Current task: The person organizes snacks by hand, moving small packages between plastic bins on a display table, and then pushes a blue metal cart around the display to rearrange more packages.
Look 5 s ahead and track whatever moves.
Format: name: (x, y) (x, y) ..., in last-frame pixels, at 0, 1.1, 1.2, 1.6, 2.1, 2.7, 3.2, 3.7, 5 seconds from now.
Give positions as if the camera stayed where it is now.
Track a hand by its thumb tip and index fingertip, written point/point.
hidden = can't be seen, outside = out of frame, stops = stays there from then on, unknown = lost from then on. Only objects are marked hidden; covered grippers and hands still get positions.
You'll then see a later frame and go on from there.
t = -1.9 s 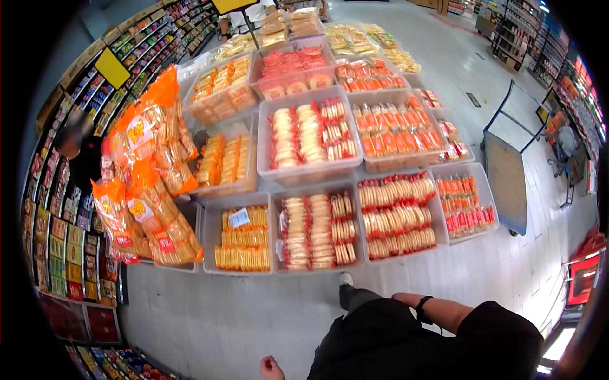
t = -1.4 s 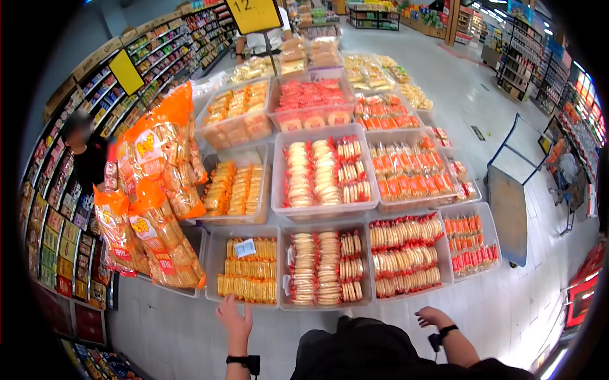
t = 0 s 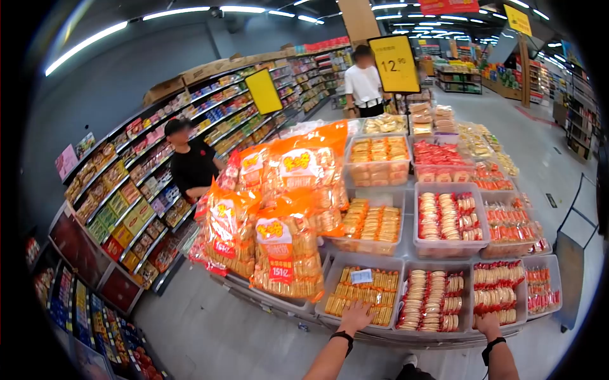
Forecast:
left hand: (374, 313)/(369, 303) (373, 311)/(366, 316) (373, 313)/(367, 317) (373, 309)/(366, 311) stops

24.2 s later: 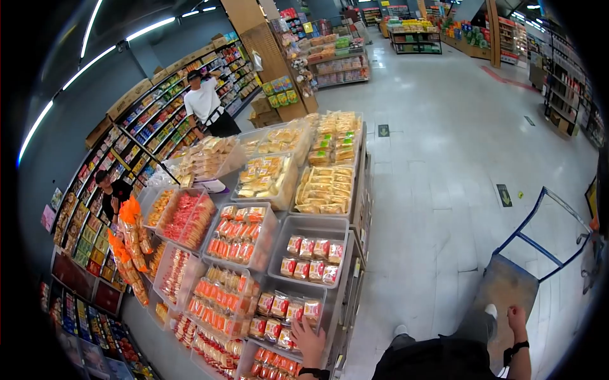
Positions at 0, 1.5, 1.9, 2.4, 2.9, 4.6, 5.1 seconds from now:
blue metal platform cart: (504, 299) (504, 299) (504, 299) (504, 299) (504, 299) (420, 256) hidden

